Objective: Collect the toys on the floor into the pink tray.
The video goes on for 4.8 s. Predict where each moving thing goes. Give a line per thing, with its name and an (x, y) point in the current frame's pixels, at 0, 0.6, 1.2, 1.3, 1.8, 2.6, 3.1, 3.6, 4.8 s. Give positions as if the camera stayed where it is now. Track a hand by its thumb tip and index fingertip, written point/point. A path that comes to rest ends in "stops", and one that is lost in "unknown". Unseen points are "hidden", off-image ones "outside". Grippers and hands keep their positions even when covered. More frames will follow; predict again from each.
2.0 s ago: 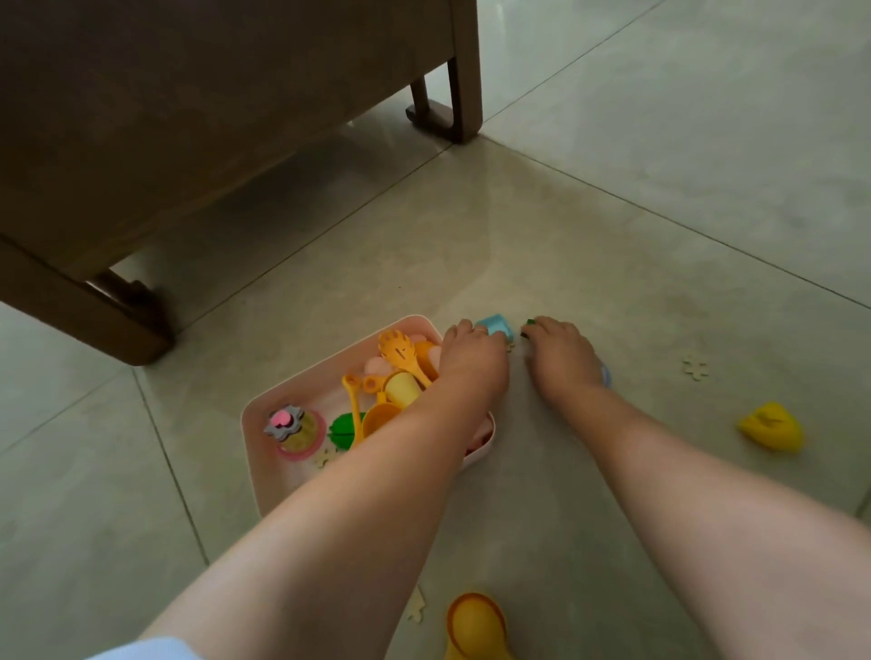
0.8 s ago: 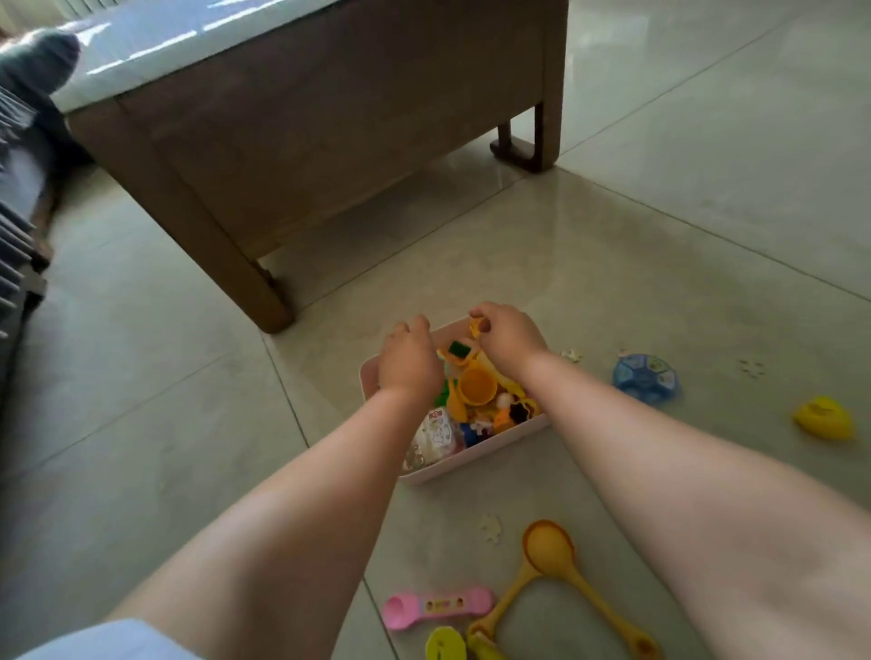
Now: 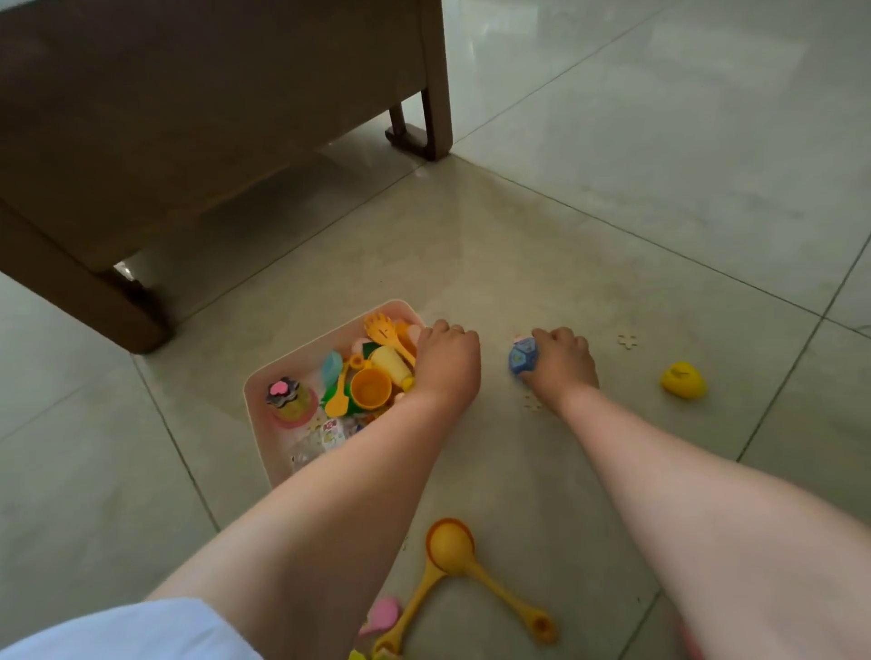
blue toy disc: (524, 357) (528, 366) (471, 325) (430, 325) (361, 356) stops
small pink snowflake piece: (519, 337) (519, 337) (519, 337) (519, 337) (519, 337) (519, 337) (534, 353) (548, 381) hidden
small pale snowflake piece: (532, 400) (532, 400) (532, 400) (532, 400) (532, 400) (532, 400) (537, 396) (527, 377) hidden
left hand: (468, 352)/(467, 342) (469, 340)/(470, 341) (426, 311)/(432, 302) (368, 322)/(377, 311) (301, 353)/(305, 330) (521, 383)/(516, 358) (541, 407)/(534, 377) (517, 381)/(516, 382) (609, 356)/(608, 315)
right hand: (525, 370)/(536, 335) (528, 380)/(540, 338) (460, 344)/(478, 302) (418, 343)/(433, 300) (370, 350)/(370, 316) (532, 348)/(527, 327) (533, 359)/(532, 349) (551, 373)/(548, 375) (676, 378)/(658, 353)

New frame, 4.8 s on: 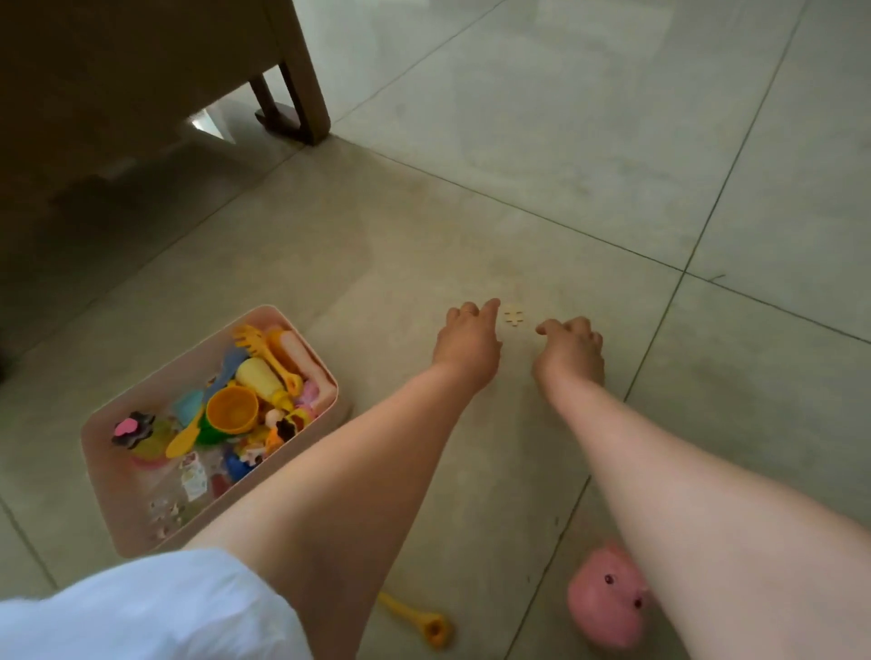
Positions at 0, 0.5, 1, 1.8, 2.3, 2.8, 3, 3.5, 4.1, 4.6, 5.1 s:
pink plastic tray: (211, 429) (211, 429) (211, 429) (211, 429) (211, 429) (211, 429) (211, 429) (228, 413) (302, 399) (476, 405) (490, 412)
small cream snowflake piece: (513, 316) (519, 321) (521, 358) (525, 354) hidden hidden hidden hidden hidden hidden hidden
yellow rubber duck: hidden (559, 348) (553, 359) (567, 373) (559, 375) (452, 322) (307, 322) (374, 341) (451, 363) stops
left hand: (493, 336)/(490, 294) (513, 321)/(510, 306) (496, 351)/(500, 348) (513, 357)/(512, 353) (517, 356)/(509, 344) (415, 317)/(418, 308) (254, 339)/(265, 324) (149, 404)/(147, 369) (307, 352)/(304, 334) (533, 367)/(543, 346) (526, 416)/(546, 388)
right hand: (559, 349)/(543, 326) (564, 352)/(552, 331) (559, 363)/(545, 342) (563, 378)/(557, 358) (556, 383)/(544, 360) (438, 324)/(467, 308) (304, 332)/(322, 301) (297, 338)/(313, 326) (413, 388)/(428, 375) (614, 444)/(614, 436) (601, 519)/(616, 501)

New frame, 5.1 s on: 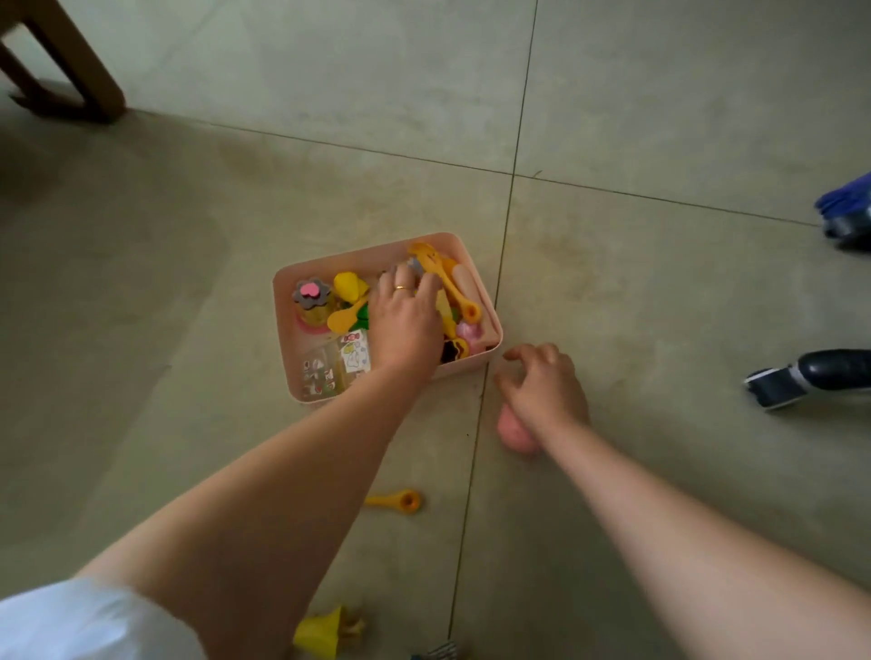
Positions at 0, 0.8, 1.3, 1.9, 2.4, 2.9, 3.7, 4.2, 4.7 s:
small white snowflake piece: (254, 524) (254, 524) (254, 524) (254, 524) (254, 524) (255, 518) (256, 398) (237, 436) hidden
pink hippo toy: (516, 429) (485, 399) (486, 305) (335, 309) stops
orange toy ladle: (388, 501) (412, 452) (318, 291) (278, 306) (280, 336) stops
orange slotted spoon: (297, 544) (297, 544) (297, 544) (297, 544) (309, 527) (310, 506) (354, 348) (404, 351) (388, 356)
pink toy stick with sticker: (253, 612) (253, 612) (253, 612) (253, 612) (253, 612) (253, 612) (253, 612) (253, 612) (226, 648)
left hand: (419, 311)/(428, 284) (398, 460)/(404, 439) (316, 302)/(306, 289) (284, 335)/(291, 313) (246, 454)/(239, 438) (238, 529)/(211, 501) (259, 409)/(258, 403) (244, 438)/(238, 434) (263, 599)/(226, 587)
right hand: (500, 370)/(507, 356) (468, 413)/(503, 386) (464, 320)/(501, 287) (358, 283)/(375, 247) (301, 448)/(270, 455) (319, 488)/(309, 477) (381, 353)/(384, 334) (363, 397)/(336, 394) (271, 644)/(279, 586)

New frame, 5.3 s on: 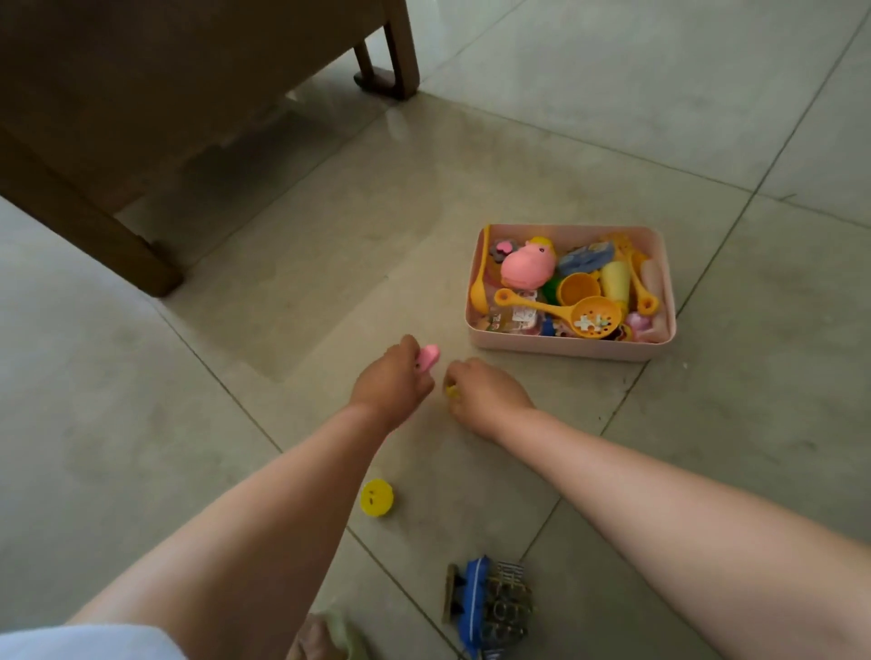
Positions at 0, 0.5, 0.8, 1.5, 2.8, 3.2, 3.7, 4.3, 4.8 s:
pink toy stick with sticker: (426, 359) (535, 281) (518, 321) (506, 317) stops
doll in yellow dress: (450, 391) (565, 245) (561, 256) stops
round yellow toy: (376, 497) (376, 497) (376, 497) (390, 488) (432, 418) (437, 388) (482, 270) (543, 291) (352, 337)
blue model sailing ship: (487, 604) (487, 604) (487, 604) (487, 604) (484, 585) (494, 458) (526, 309) (599, 281) (593, 284)
left hand: (429, 363)/(414, 358) (536, 288)/(528, 275) (503, 314)/(508, 291) (411, 521)/(395, 464) (432, 429)/(431, 406) (438, 396)/(434, 373) (496, 277)/(480, 252) (546, 301)/(537, 264) (476, 278)/(463, 259)
right hand: (450, 393)/(447, 381) (561, 240)/(560, 233) (580, 229)/(578, 216) (441, 398)/(416, 404) (467, 530)/(457, 529) (494, 415)/(486, 414) (562, 264)/(559, 265) (672, 256)/(672, 256) (673, 280)/(671, 284)

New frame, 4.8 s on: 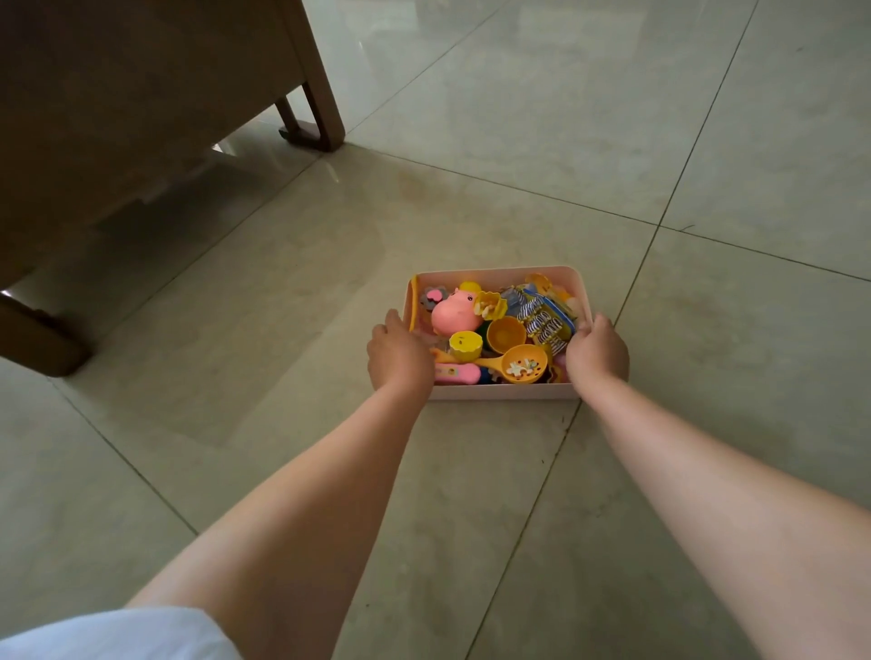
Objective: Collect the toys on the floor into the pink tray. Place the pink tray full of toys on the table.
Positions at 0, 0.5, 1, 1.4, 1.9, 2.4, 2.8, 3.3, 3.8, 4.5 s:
pink plastic tray: (498, 332) (495, 329) (452, 297) (332, 122) outside outside outside outside outside outside
left hand: (405, 332)/(391, 313) (413, 324)/(406, 334) (364, 284)/(367, 313) (193, 113)/(226, 175) outside outside outside outside outside outside
right hand: (591, 319)/(592, 322) (584, 313)/(567, 343) (549, 269)/(531, 302) (473, 72)/(457, 132) outside outside outside outside outside outside

